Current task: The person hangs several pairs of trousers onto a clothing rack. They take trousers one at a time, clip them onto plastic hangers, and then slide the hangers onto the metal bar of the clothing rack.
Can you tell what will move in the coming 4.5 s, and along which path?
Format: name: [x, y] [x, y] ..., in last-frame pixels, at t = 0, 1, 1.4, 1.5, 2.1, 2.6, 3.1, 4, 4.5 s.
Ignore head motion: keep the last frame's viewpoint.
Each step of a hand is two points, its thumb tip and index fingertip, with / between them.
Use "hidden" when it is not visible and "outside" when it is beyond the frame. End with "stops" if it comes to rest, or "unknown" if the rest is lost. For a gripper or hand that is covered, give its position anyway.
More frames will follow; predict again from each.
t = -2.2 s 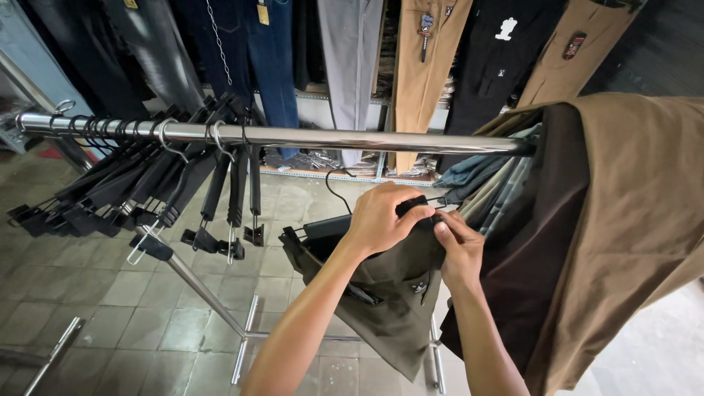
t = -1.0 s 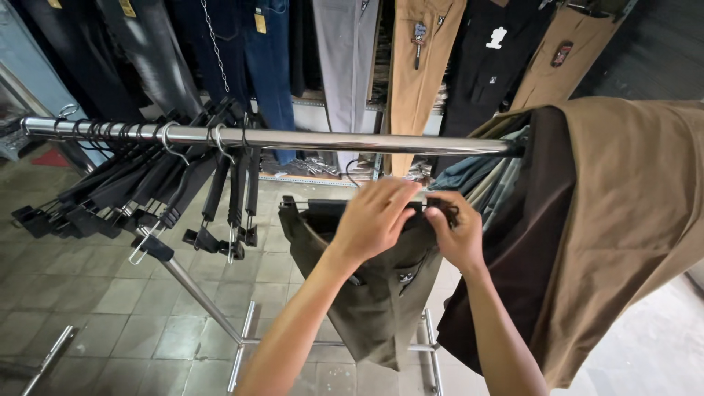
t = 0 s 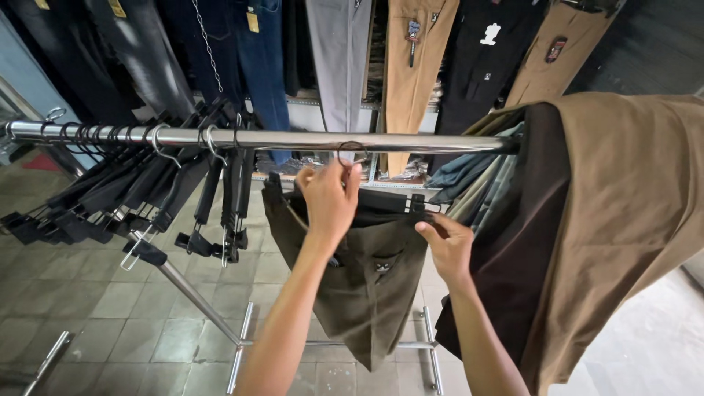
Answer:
olive green trousers: [363, 277] [377, 297] [361, 281] [363, 273] [361, 274] [364, 269] [353, 262] [371, 251] [350, 246]
black clip hanger: [361, 199] [342, 219] [343, 205] [356, 198] [365, 200] [368, 197] [364, 189] [390, 179] [367, 177]
left hand: [359, 166]/[342, 171] [419, 207]/[412, 200] [414, 208]/[404, 181] [381, 194]/[358, 164] [377, 199]/[361, 192] [378, 195]/[360, 188] [376, 181]/[359, 181] [318, 176]/[305, 163] [311, 190]/[314, 184]
right hand: [417, 222]/[423, 212] [423, 216]/[430, 216] [417, 218]/[423, 199] [421, 218]/[426, 200] [457, 221]/[428, 207] [458, 218]/[439, 210] [444, 223]/[439, 190] [461, 185]/[462, 175] [422, 172]/[439, 155]

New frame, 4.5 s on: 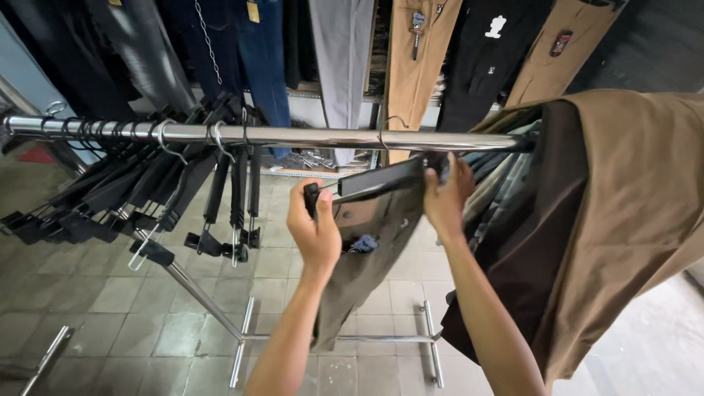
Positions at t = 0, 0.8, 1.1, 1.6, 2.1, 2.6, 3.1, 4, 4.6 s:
olive green trousers: [363, 247] [366, 218] [374, 216] [299, 240] [277, 286] [277, 286] [277, 286] [293, 223] [323, 230]
black clip hanger: [380, 177] [390, 206] [385, 199] [292, 195] [260, 183] [260, 183] [260, 183] [289, 192] [310, 193]
black clip hanger: [254, 181] [254, 181] [254, 181] [254, 181] [254, 181] [248, 189] [246, 188] [379, 241] [380, 187]
left hand: [322, 190]/[324, 183] [406, 236]/[393, 224] [393, 256]/[376, 234] [303, 265]/[297, 246] [274, 286]/[263, 272] [251, 233]/[244, 221] [246, 235]/[235, 226] [310, 255]/[303, 240] [356, 254]/[351, 242]
right hand: [431, 170]/[447, 153] [389, 157]/[394, 160] [374, 184]/[390, 162] [299, 187]/[298, 174] [279, 180]/[290, 162] [255, 209]/[255, 190] [268, 215]/[262, 193] [395, 264]/[381, 231] [377, 184]/[376, 174]

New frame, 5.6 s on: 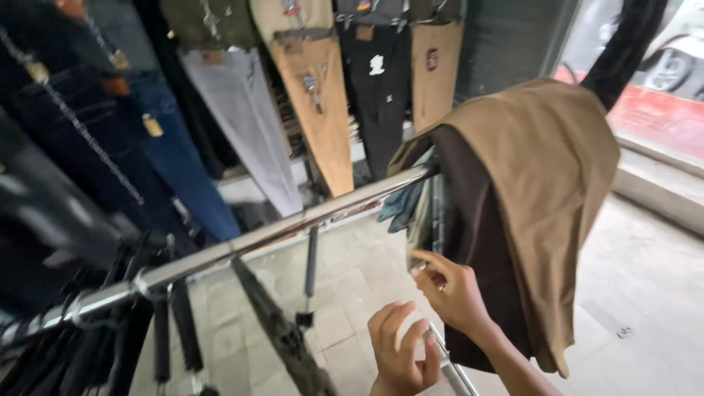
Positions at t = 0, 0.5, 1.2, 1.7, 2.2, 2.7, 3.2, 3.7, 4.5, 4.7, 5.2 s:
tan brown trousers: [544, 176] [544, 176] [520, 184] [536, 181] [525, 197] [518, 197] [493, 214] [489, 255] [451, 313] [446, 343] [419, 395]
left hand: [428, 337]/[424, 323] [523, 218]/[508, 193] [461, 148]/[461, 153] [482, 149]/[485, 141] [495, 133]/[461, 138] [461, 173]/[456, 151] [424, 192]/[424, 182] [418, 222]/[388, 203] [468, 322]/[439, 293] [388, 340]/[405, 367] [356, 362]/[364, 338]
right hand: [416, 272]/[410, 254] [559, 172]/[559, 160] [567, 120]/[586, 109] [615, 96]/[617, 94] [620, 111]/[587, 127] [618, 127]/[609, 121] [593, 143]/[574, 133] [575, 187]/[582, 150] [501, 316]/[460, 298] [460, 314]/[452, 296] [460, 356]/[484, 299]

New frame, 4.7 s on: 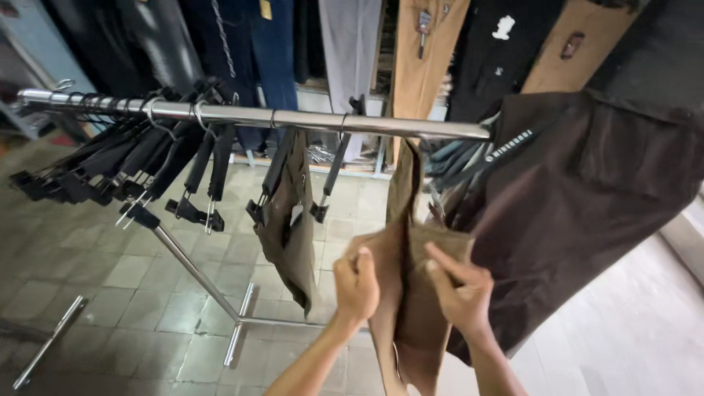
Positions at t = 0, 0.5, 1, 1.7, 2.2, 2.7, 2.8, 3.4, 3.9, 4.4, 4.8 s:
tan brown trousers: [412, 286] [358, 306] [376, 305] [403, 329] [420, 333] [413, 322] [411, 319] [383, 286] [373, 278] [371, 278] [388, 288]
left hand: [362, 250]/[364, 276] [325, 247]/[343, 236] [327, 253]/[347, 250] [367, 263]/[386, 261] [381, 262]/[399, 259] [385, 261]/[403, 255] [380, 257]/[397, 249] [330, 233]/[339, 240] [315, 230]/[328, 232] [307, 230]/[316, 224] [320, 234]/[331, 225]
right hand: [436, 263]/[437, 245] [414, 293]/[462, 258] [456, 243]/[439, 230] [429, 216]/[442, 194] [439, 270]/[449, 250] [440, 235]/[433, 197] [434, 244]/[448, 195] [444, 289]/[493, 262] [428, 310]/[445, 311] [442, 282]/[445, 274] [472, 266]/[491, 256]

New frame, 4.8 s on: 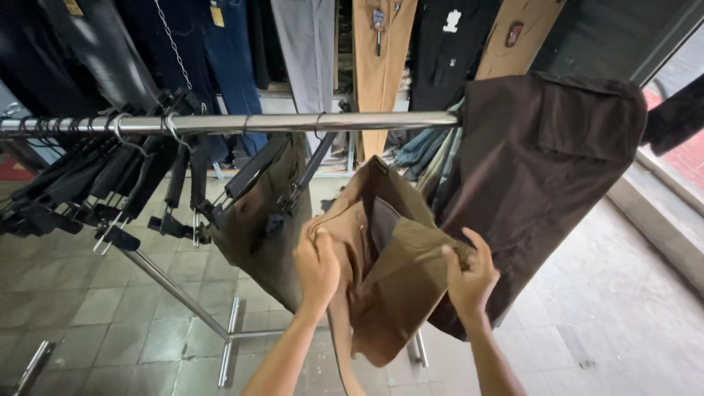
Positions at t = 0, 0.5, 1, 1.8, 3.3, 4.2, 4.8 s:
tan brown trousers: [385, 275] [398, 281] [371, 264] [426, 282] [414, 275] [323, 282] [338, 297]
left hand: [314, 232]/[323, 222] [352, 238]/[361, 220] [411, 267]/[403, 221] [381, 185]/[367, 173] [345, 214]/[352, 231] [305, 249]/[311, 249] [304, 241]/[308, 243]
right hand: [458, 243]/[475, 232] [462, 225]/[469, 225] [419, 252]/[413, 237] [503, 235]/[495, 234] [505, 210]/[492, 222] [355, 191]/[359, 168] [336, 226]/[314, 190]

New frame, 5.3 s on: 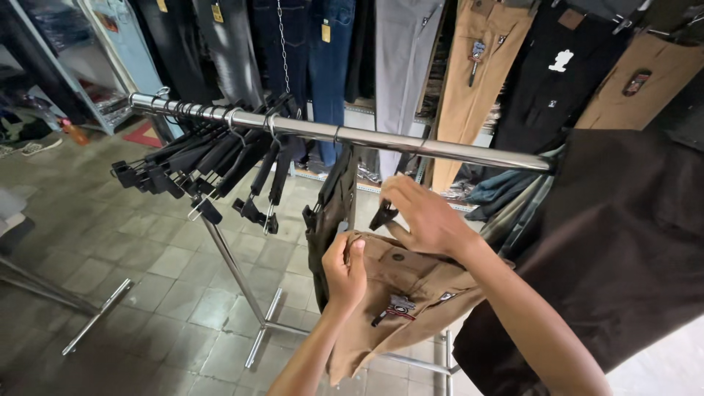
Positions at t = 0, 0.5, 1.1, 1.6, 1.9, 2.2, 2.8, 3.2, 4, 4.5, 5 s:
black clip hanger: [401, 192] [433, 198] [454, 222] [447, 219] [451, 232] [453, 233] [452, 234] [428, 222] [413, 223] [410, 231] [409, 211]
tan brown trousers: [396, 303] [397, 293] [396, 299] [402, 302] [402, 302] [404, 298] [409, 295] [397, 289] [379, 286] stops
left hand: [356, 240]/[361, 246] [367, 235]/[370, 237] [359, 227]/[362, 229] [366, 228]/[366, 230] [373, 226]/[372, 226] [371, 229]/[375, 223] [380, 222]/[379, 222] [370, 214]/[369, 212] [331, 209]/[323, 184] [352, 199]/[336, 187] [338, 191]/[328, 180]
right hand: [386, 226]/[383, 201] [417, 198]/[403, 193] [405, 224]/[399, 191] [417, 198]/[405, 195] [406, 204]/[400, 199] [409, 203]/[401, 202] [407, 211]/[400, 201] [433, 230]/[452, 199] [466, 238]/[452, 232] [462, 251]/[451, 247] [477, 254]/[473, 224]

